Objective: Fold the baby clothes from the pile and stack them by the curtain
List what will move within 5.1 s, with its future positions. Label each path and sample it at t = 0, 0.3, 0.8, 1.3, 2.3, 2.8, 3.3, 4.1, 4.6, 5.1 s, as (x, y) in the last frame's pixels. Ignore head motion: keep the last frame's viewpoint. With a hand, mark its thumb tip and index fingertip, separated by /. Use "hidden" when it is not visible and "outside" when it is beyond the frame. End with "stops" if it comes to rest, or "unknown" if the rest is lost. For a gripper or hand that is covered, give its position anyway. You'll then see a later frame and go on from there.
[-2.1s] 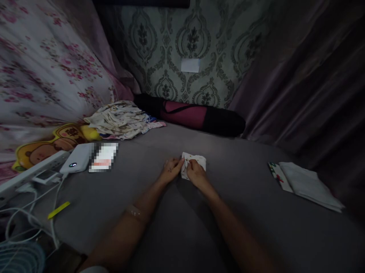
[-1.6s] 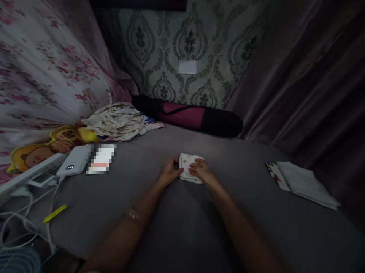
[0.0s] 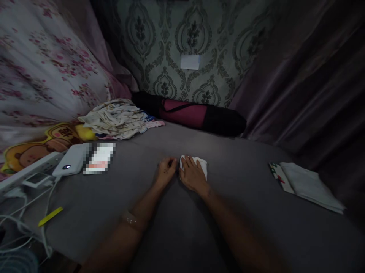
folded white patterned baby garment: (194, 167) (194, 167) (196, 171) (206, 170) (229, 179) (231, 178) (231, 178) (231, 178) (220, 180) (245, 195)
left hand: (175, 160)/(177, 162) (178, 163)/(177, 166) (189, 166)/(183, 170) (195, 165)/(191, 162) (216, 160)/(212, 163) (225, 184)/(224, 171) (224, 174)/(223, 165) (211, 171)/(209, 162) (201, 164)/(195, 162) (220, 178)/(215, 170)
right hand: (180, 169)/(182, 159) (181, 168)/(182, 158) (221, 162)/(215, 158) (224, 172)/(221, 166) (236, 170)/(227, 165) (240, 169)/(229, 164) (239, 170)/(229, 164) (238, 170)/(228, 164) (237, 170)/(225, 167) (233, 179)/(230, 171)

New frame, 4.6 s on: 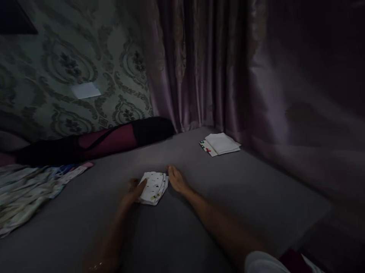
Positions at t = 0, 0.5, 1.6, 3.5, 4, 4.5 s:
folded white patterned baby garment: (153, 187) (157, 191) (224, 142) (219, 141) stops
left hand: (145, 180)/(139, 182) (156, 185)/(152, 179) (155, 186)/(152, 182) (157, 187)/(155, 184) (160, 189)/(159, 185) (125, 195)/(130, 190)
right hand: (170, 167)/(165, 169) (165, 178)/(168, 170) (230, 142)/(230, 142) unknown

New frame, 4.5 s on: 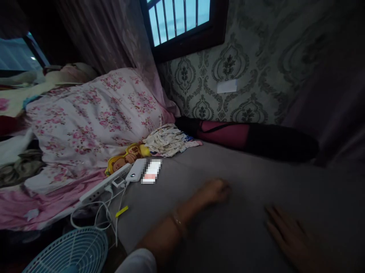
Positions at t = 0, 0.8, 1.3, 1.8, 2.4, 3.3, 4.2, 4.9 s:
white printed long-sleeved baby shirt: hidden (166, 140) (170, 141) (177, 142) (214, 162) (280, 192) (276, 204) (260, 210)
left hand: (227, 192)/(231, 191) (158, 141)/(161, 133) unknown
right hand: (271, 228)/(263, 212) (265, 226)/(265, 209) (267, 224)/(266, 209) (267, 222)/(266, 209) (267, 222)/(266, 209) (251, 209)/(251, 199) (326, 193)/(319, 202) (301, 185)/(273, 186)

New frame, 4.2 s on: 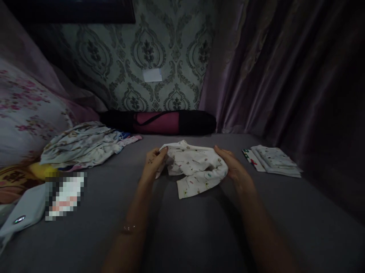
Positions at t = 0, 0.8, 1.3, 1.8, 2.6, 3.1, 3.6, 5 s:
white printed long-sleeved baby shirt: (195, 166) (188, 175) hidden hidden (192, 177) (195, 168) (202, 159) (198, 159)
left hand: (168, 148)/(164, 156) (198, 167)/(192, 153) unknown
right hand: (213, 147)/(212, 154) (204, 148)/(191, 154) (209, 154)/(204, 151) unknown

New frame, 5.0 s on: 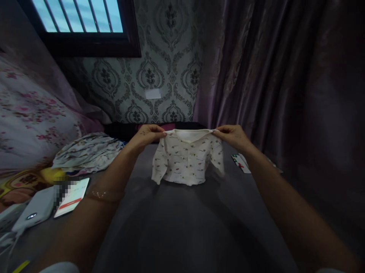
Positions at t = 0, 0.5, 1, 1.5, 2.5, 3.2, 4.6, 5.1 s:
white printed long-sleeved baby shirt: (188, 157) (187, 158) (184, 154) (184, 152) (182, 195) (180, 179) stops
left hand: (167, 135)/(164, 134) (168, 138)/(165, 137) (162, 131)/(161, 131) (158, 131)/(160, 130) (165, 164)/(166, 165) (162, 161)/(166, 160) (167, 161)/(167, 160) (197, 164)/(200, 160)
right hand: (213, 133)/(213, 134) (207, 138)/(206, 139) (207, 129)/(208, 134) (213, 129)/(210, 128) (201, 164)/(200, 165) (197, 161)/(198, 162) (221, 171)/(222, 175) (224, 176)/(221, 173)

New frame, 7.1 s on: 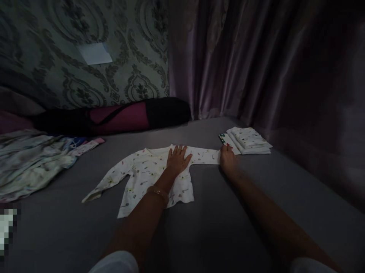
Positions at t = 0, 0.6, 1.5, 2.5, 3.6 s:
white printed long-sleeved baby shirt: (156, 178) (156, 178) (156, 178) (169, 172) (168, 173)
left hand: (191, 155)/(186, 147) (190, 156)/(186, 147) (191, 155)/(186, 147) (99, 175)/(103, 174) (100, 175)/(99, 176)
right hand: (225, 153)/(222, 151) (201, 153)/(200, 147) (214, 160)/(218, 151) (179, 151)/(177, 146) (138, 161)/(135, 153)

